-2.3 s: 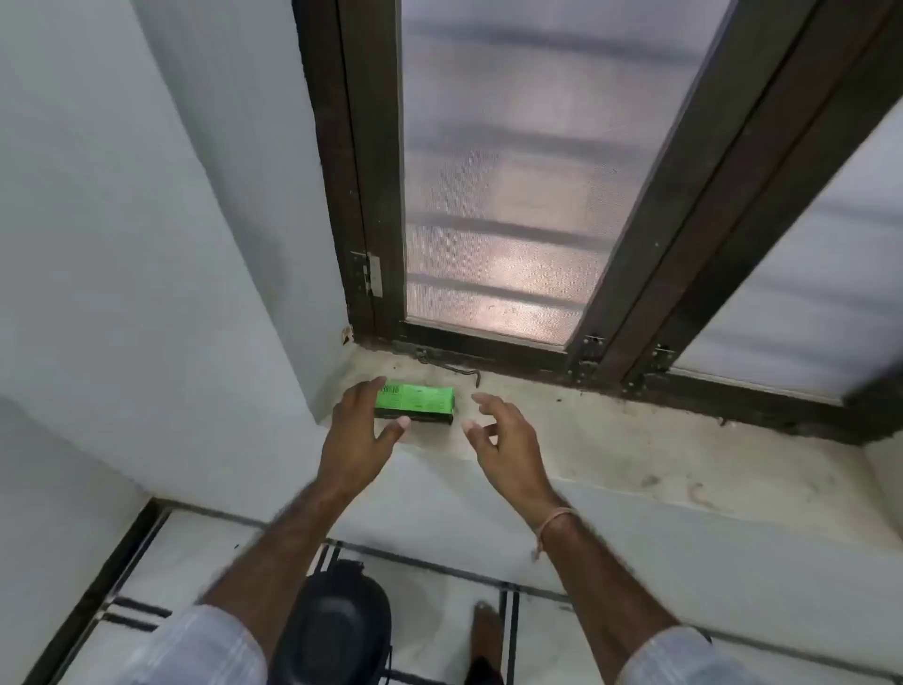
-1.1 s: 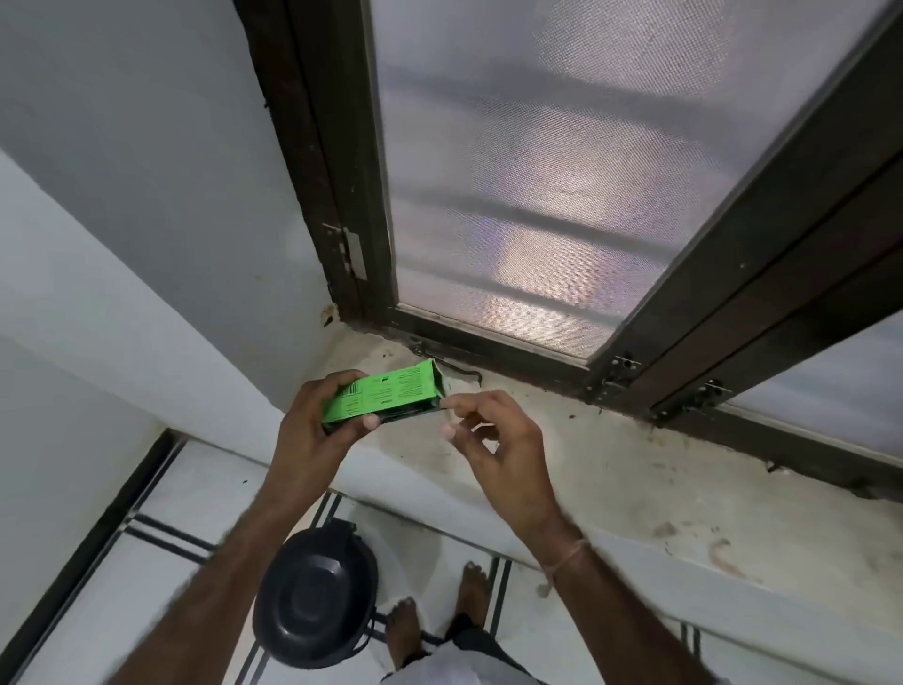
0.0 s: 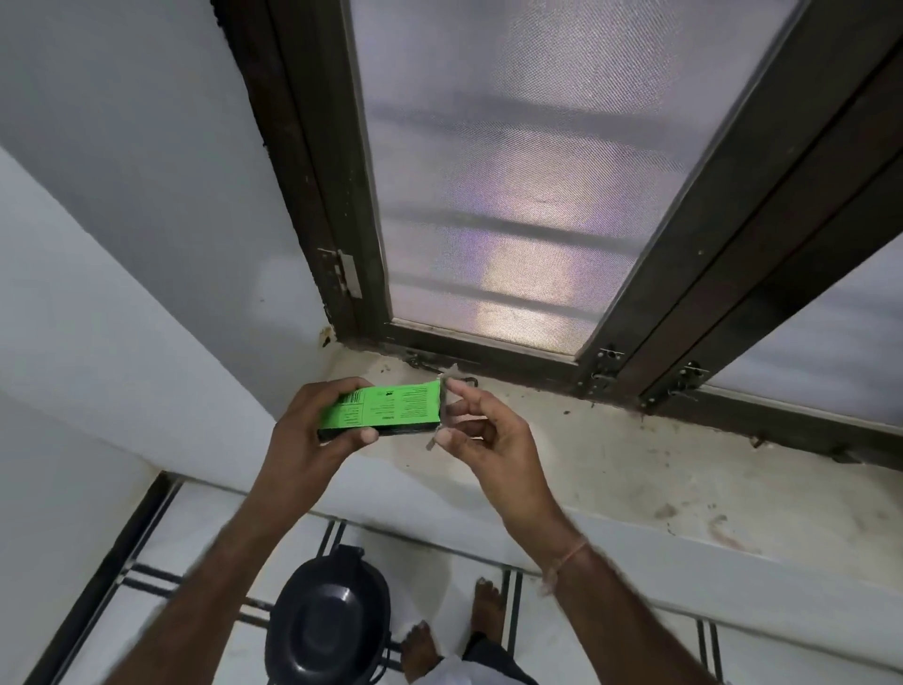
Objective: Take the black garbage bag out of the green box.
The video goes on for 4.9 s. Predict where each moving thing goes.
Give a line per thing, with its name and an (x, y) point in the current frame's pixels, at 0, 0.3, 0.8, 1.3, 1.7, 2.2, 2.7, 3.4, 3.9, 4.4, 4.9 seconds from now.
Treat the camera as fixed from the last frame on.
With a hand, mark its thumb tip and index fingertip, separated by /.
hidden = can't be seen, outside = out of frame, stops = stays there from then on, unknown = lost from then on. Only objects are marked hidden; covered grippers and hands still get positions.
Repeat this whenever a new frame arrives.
green cardboard box: (381, 408) (421, 387) (394, 404) (388, 399) stops
roll of black garbage bags: hidden hidden (490, 427) (470, 409) (443, 434) (433, 451) (428, 454) (420, 466) (409, 478) (398, 477) (399, 478)
black garbage bag: hidden hidden hidden hidden hidden hidden (462, 440) (456, 457) (445, 469) (445, 474) (443, 476)
left hand: (371, 433)/(365, 385) (399, 409)/(420, 348) (374, 425)/(379, 382) (455, 411)/(463, 404) (430, 417)/(440, 404) (416, 407)/(444, 410) (412, 412)/(448, 413) (406, 418)/(441, 420) (404, 422)/(434, 430) (387, 429)/(424, 433) (384, 434)/(423, 432)
right hand: (438, 434)/(448, 382) (441, 423)/(440, 383) (496, 431)/(495, 420) (477, 417)/(480, 412) (447, 415)/(441, 416) (443, 418)/(439, 430) (482, 403)/(459, 404) (464, 405)/(443, 412) (462, 418)/(448, 430) (447, 425)/(445, 439) (436, 433)/(442, 446)

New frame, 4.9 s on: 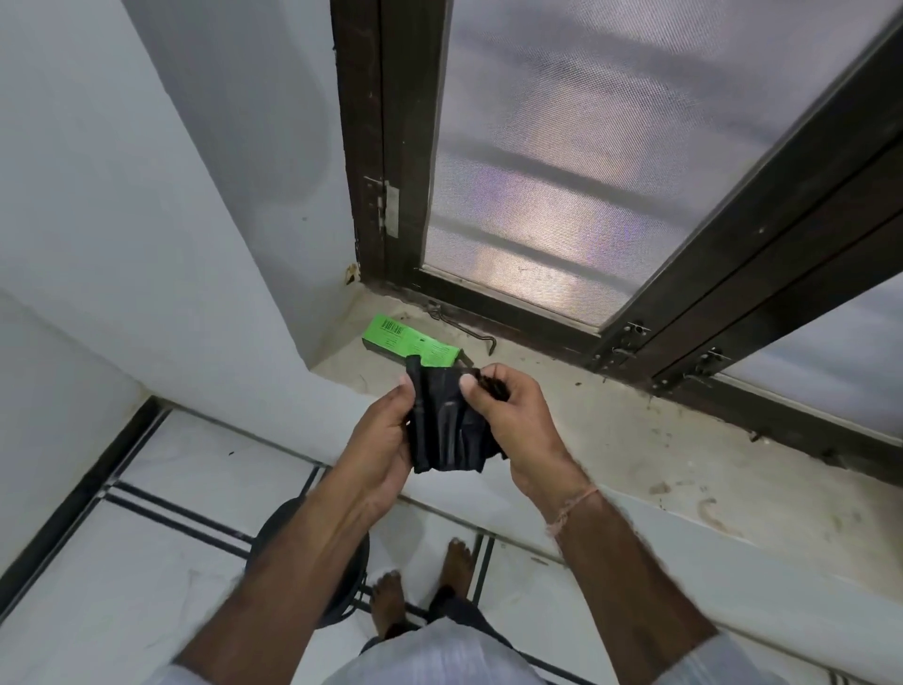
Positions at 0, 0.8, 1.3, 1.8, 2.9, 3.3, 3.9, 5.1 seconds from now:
roll of black garbage bags: (419, 417) (426, 424) (424, 430) (428, 430) (431, 430) (432, 435) (431, 436) (439, 438)
black garbage bag: (463, 421) (469, 422) (470, 429) (477, 429) (481, 433) (483, 437) (487, 439) (479, 436)
left hand: (410, 373)/(447, 377) (412, 383)/(447, 387) (418, 383)/(446, 390) (420, 388)/(443, 390) (420, 390)/(448, 387) (431, 393)/(451, 392) (438, 391)/(456, 392) (452, 394)/(459, 396)
right hand: (461, 379)/(466, 392) (480, 378)/(466, 382) (473, 386)/(472, 395) (457, 386)/(460, 393) (458, 385)/(457, 391) (462, 384)/(457, 391) (467, 388)/(463, 392) (460, 390)/(461, 392)

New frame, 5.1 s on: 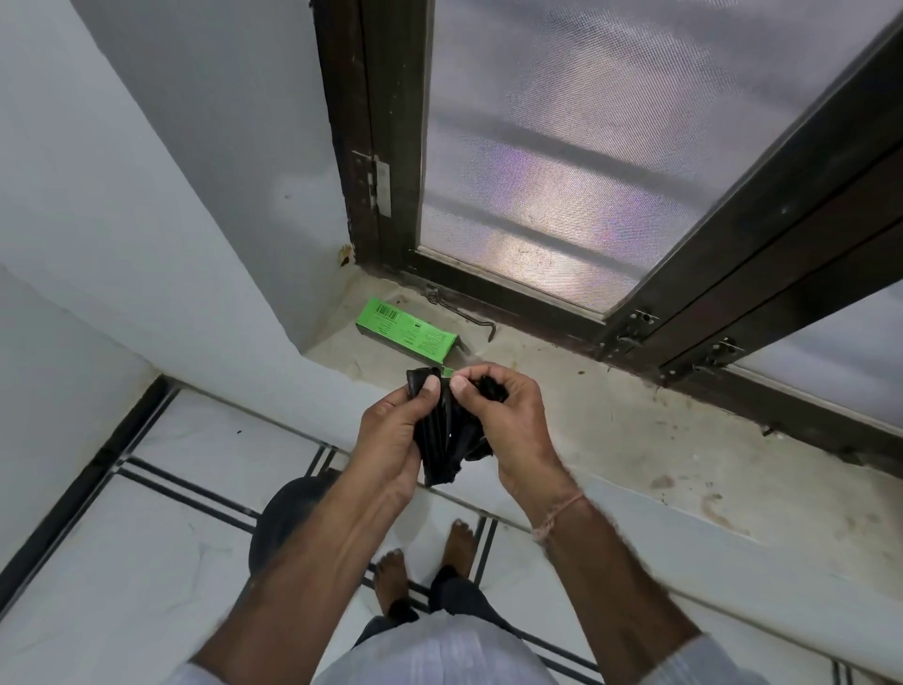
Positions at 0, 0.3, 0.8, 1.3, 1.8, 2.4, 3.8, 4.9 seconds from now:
green cardboard box: (405, 332) (405, 332) (405, 332) (405, 332) (405, 332) (405, 332) (419, 332) (421, 355)
roll of black garbage bags: (429, 429) (430, 423) (407, 412) (373, 407) (432, 389) (448, 379) hidden hidden
black garbage bag: (471, 428) (472, 427) (489, 423) (514, 425) (483, 466) (491, 446) (508, 422) (508, 422)
left hand: (443, 384)/(452, 386) (435, 378)/(446, 385) (401, 368)/(411, 372) (361, 361)/(371, 363) (406, 353)/(422, 352) (429, 354)/(431, 356) (425, 351)/(409, 311) (422, 378)/(418, 329)
right hand: (452, 380)/(453, 382) (462, 379)/(466, 379) (490, 371)/(492, 374) (517, 365)/(510, 368) (457, 393)/(450, 379) (479, 383)/(468, 372) (489, 356)/(498, 338) (474, 366)/(480, 361)

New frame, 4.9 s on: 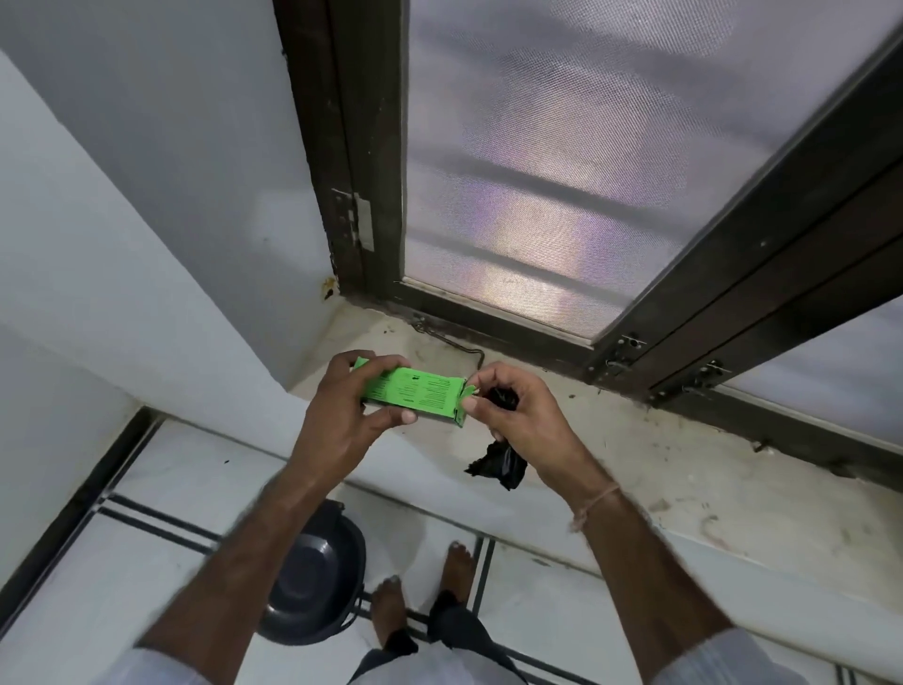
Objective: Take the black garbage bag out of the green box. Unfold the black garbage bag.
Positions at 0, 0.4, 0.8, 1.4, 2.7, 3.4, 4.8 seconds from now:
black garbage bag: (501, 456) (501, 458) (482, 458) (477, 447) outside outside outside
left hand: (411, 414)/(405, 364) (406, 412)/(402, 363) (412, 413)/(403, 364) (412, 412)/(385, 339) outside outside outside
right hand: (464, 400)/(469, 394) (464, 392)/(471, 403) (462, 398)/(465, 384) (463, 393)/(462, 384) outside outside outside

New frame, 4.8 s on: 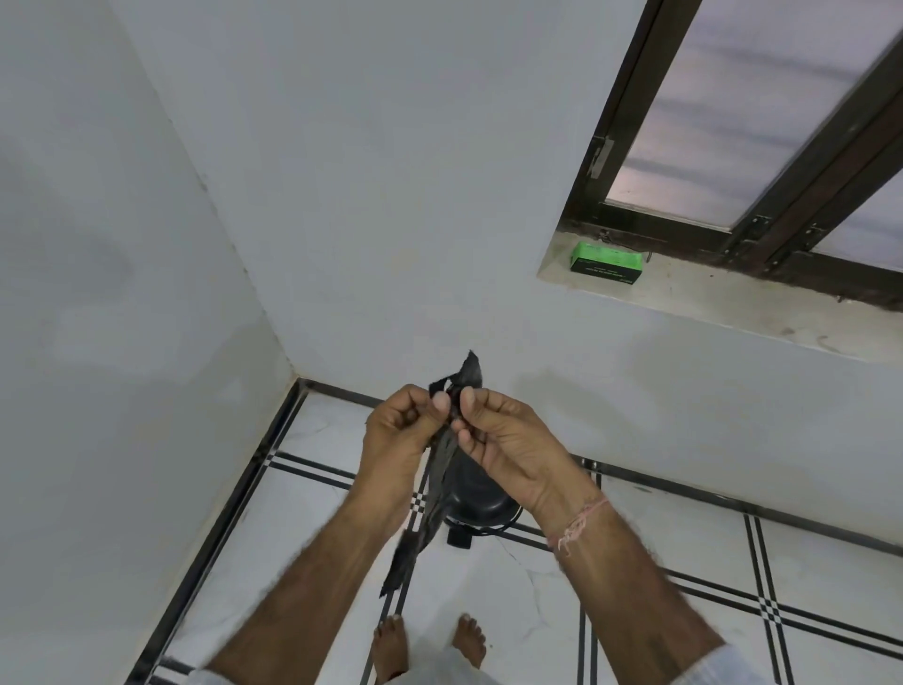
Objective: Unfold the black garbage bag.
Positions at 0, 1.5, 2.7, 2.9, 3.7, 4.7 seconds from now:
black garbage bag: (442, 459) (469, 445) (466, 421) (452, 452) (461, 437) (461, 503)
left hand: (452, 398)/(450, 414) (468, 403)/(488, 420) (368, 398)/(395, 403) (358, 396)/(376, 395) (333, 415)/(371, 420) (398, 456)/(417, 472)
right hand: (454, 397)/(453, 402) (471, 413)/(475, 429) (556, 370)/(534, 368) (509, 444)/(490, 432) (571, 415)/(560, 407) (507, 429)/(492, 466)

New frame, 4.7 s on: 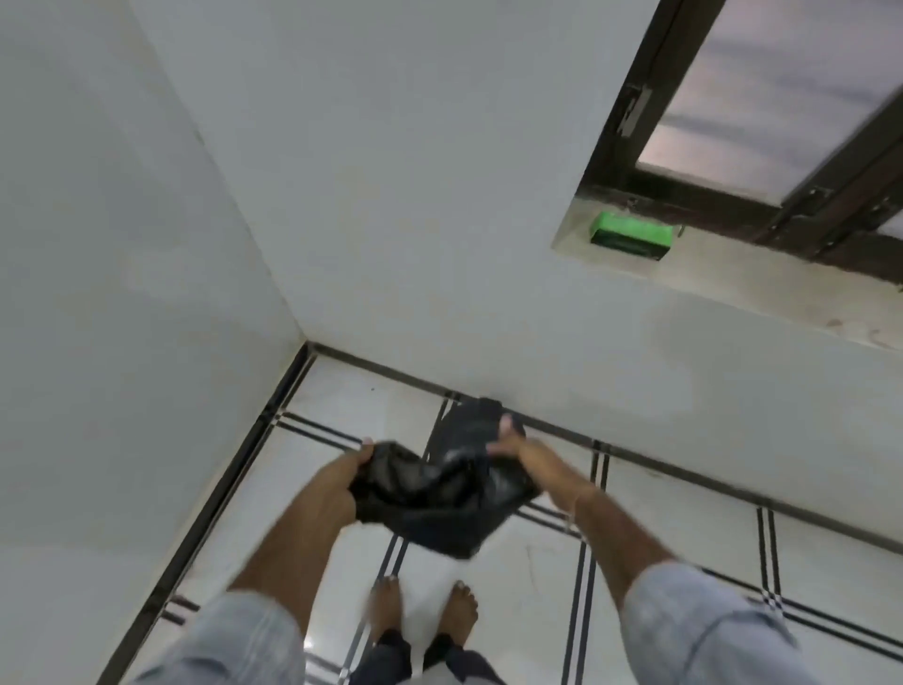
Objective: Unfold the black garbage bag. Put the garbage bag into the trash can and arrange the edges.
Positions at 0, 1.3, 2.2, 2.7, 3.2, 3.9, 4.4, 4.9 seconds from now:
black garbage bag: (444, 494) (418, 425) (447, 424) (465, 446) (474, 448) (479, 453) stops
left hand: (381, 440)/(401, 458) (327, 367)/(348, 378) (375, 381)/(389, 392) (428, 418)/(439, 421) (448, 431)/(453, 436) (447, 431)/(451, 441) (479, 438)/(477, 431) (475, 434)/(466, 444)
right hand: (499, 420)/(482, 456) (514, 378)/(478, 406) (525, 379)/(491, 403) (511, 417)/(490, 430) (520, 436)/(504, 441) (523, 436)/(509, 442) (528, 441)/(517, 442) (530, 435)/(524, 437)

